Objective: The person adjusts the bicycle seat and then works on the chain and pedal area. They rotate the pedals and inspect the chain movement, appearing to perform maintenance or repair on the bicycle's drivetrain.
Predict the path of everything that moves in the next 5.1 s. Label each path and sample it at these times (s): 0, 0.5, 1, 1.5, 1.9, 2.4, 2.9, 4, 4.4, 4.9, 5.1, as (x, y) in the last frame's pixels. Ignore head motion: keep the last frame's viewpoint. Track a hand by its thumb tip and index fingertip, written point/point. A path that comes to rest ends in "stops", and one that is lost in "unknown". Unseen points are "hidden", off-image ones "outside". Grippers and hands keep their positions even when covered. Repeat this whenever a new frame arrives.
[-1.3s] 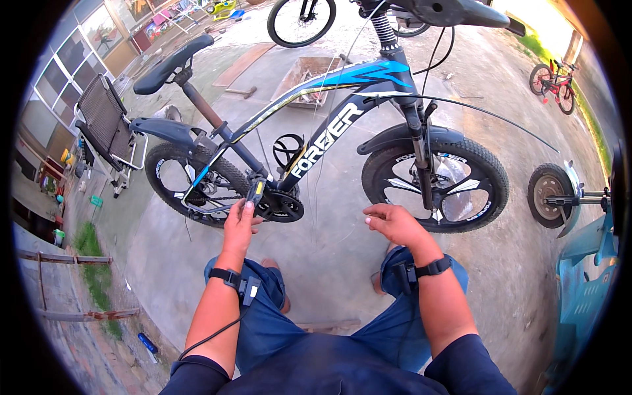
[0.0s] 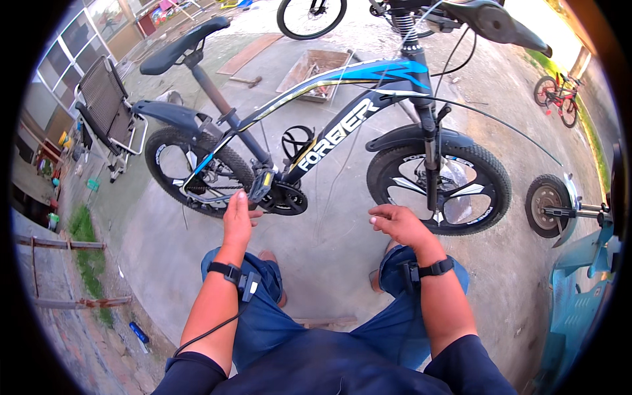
black bicycle pedal with yellow reflector: (262, 186) (261, 184) (262, 185) (262, 187) (263, 186) (263, 184) (263, 184) (267, 183) (267, 183) (270, 183) (274, 182)
left hand: (241, 193)/(244, 190) (239, 193)/(241, 190) (239, 194)/(241, 189) (240, 195)/(241, 190) (240, 195)/(242, 190) (236, 196)/(238, 191) (235, 195)/(238, 190) (238, 194)/(241, 189) (238, 194)/(240, 189) (276, 196)/(256, 182) (282, 193)/(264, 180)

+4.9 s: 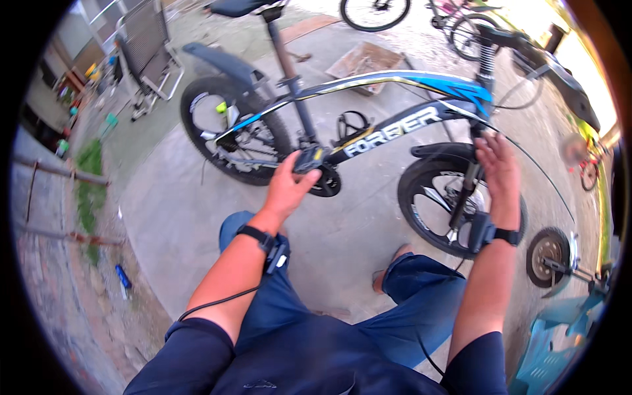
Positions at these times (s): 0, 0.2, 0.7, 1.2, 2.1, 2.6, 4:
left hand: (317, 174)/(297, 155) (325, 172)/(306, 155) (322, 169)/(311, 160) (323, 169)/(313, 161) (322, 168)/(310, 159) (326, 178)/(306, 160) (304, 199)/(290, 178)
right hand: (501, 136)/(492, 134) (504, 125)/(496, 122) (507, 113)/(500, 111) (509, 113)/(501, 112) (506, 119)/(497, 118) (501, 128)/(493, 127) (441, 275)/(444, 269)

